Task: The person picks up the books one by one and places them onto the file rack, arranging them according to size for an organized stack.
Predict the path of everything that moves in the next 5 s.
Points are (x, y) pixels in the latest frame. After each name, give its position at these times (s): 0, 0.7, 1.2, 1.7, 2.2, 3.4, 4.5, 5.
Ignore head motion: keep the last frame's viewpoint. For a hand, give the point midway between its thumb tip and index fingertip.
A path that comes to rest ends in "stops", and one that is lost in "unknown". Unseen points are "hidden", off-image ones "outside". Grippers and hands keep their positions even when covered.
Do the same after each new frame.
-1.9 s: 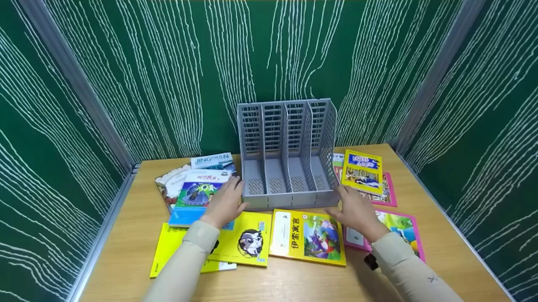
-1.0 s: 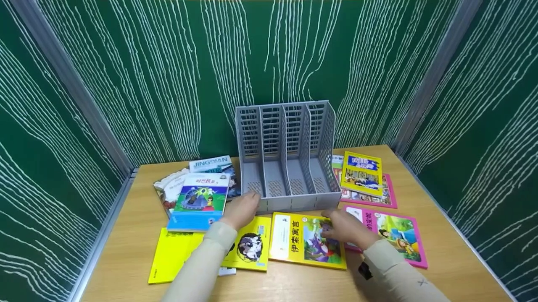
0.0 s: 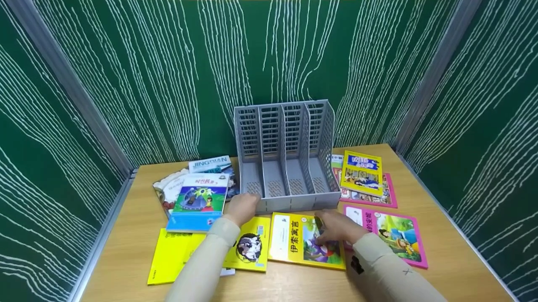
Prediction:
yellow Aesop's Fables book: (307, 240) (308, 243) (307, 243) (309, 243) (310, 243) (318, 230) (304, 217) (299, 223)
left hand: (267, 203) (267, 202) (267, 202) (269, 202) (268, 202) (268, 201) (278, 208) (290, 214)
right hand: (323, 228) (324, 230) (325, 233) (328, 230) (326, 228) (335, 221) (331, 214) (325, 223)

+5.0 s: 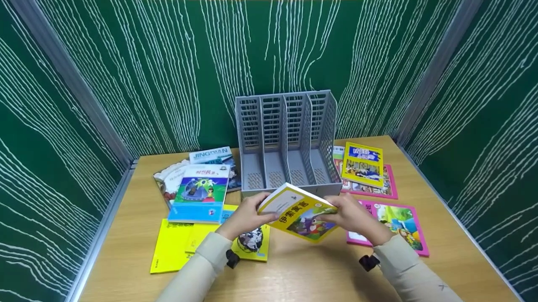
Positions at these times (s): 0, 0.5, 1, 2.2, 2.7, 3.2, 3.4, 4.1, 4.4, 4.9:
yellow Aesop's Fables book: (301, 213) (296, 214) (291, 208) (270, 181) (247, 164) (230, 154) (227, 151) (233, 153) (237, 154) (242, 155)
left hand: (292, 205) (291, 207) (287, 204) (261, 180) (239, 166) (224, 157) (223, 156) (233, 158) (239, 158) (243, 160)
right hand: (326, 213) (321, 213) (315, 207) (317, 172) (321, 166) (321, 167) (321, 169) (322, 182) (320, 185) (320, 186)

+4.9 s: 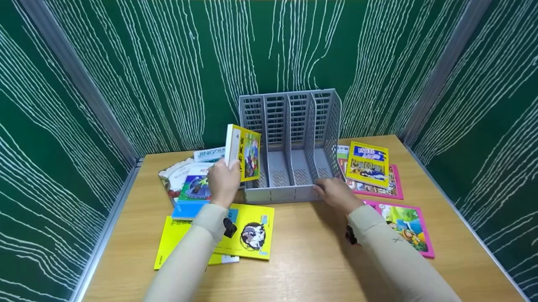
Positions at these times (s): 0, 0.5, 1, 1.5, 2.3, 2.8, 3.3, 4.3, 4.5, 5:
left hand: (246, 159) (251, 159) (257, 152) (258, 150) (255, 143) (255, 141) (250, 135) (255, 138) (259, 143) (271, 164)
right hand: (324, 186) (323, 187) (325, 187) (324, 187) (324, 188) (323, 188) (324, 188) (340, 164) (346, 164) (359, 174)

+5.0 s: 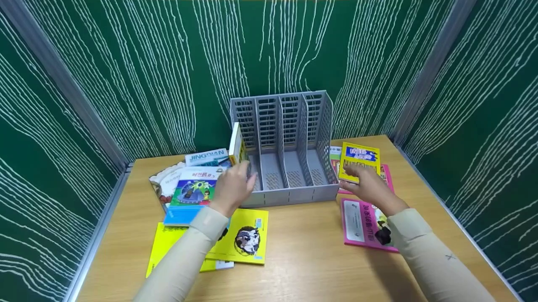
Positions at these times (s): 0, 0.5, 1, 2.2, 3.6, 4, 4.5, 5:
pink Anne of Green Gables book: (382, 226) (382, 226) (382, 226) (382, 225) (380, 227) (374, 225) (365, 217) (354, 208)
left hand: (264, 167) (271, 182) (272, 192) (266, 193) stops
right hand: (351, 174) (357, 191) (360, 204) (359, 208) (361, 199) (360, 197) (360, 178) (354, 171)

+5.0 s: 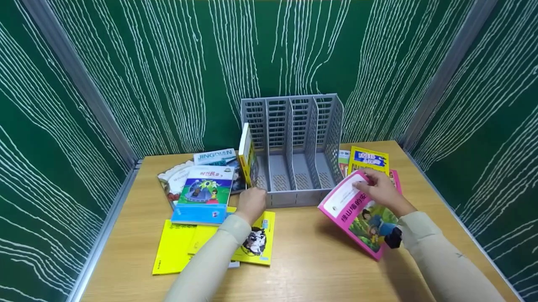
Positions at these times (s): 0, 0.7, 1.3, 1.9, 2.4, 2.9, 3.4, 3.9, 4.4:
pink Anne of Green Gables book: (362, 212) (346, 207) (329, 200) (309, 205) (300, 203) (291, 195) (276, 177) (253, 157) (244, 148)
left hand: (273, 194) (274, 194) (290, 180) (307, 190) (304, 196) (295, 189) (275, 172) (250, 160) (242, 153)
right hand: (363, 176) (350, 172) (337, 170) (320, 178) (314, 182) (314, 173) (322, 169) (324, 175) (324, 184)

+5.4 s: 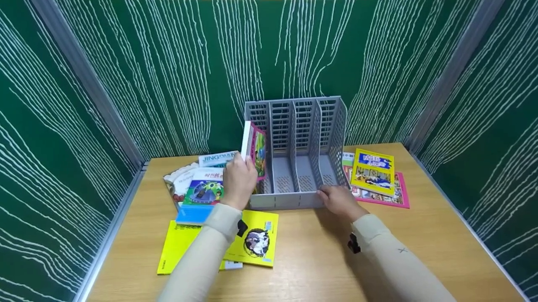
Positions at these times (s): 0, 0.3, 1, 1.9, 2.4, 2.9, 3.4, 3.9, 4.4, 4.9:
left hand: (260, 156) (266, 161) (269, 160) (273, 145) (266, 147) (263, 149) (262, 148) (266, 151) (278, 158) (283, 179)
right hand: (327, 191) (327, 191) (328, 193) (328, 193) (327, 192) (328, 192) (328, 192) (332, 174) (353, 160) (370, 162)

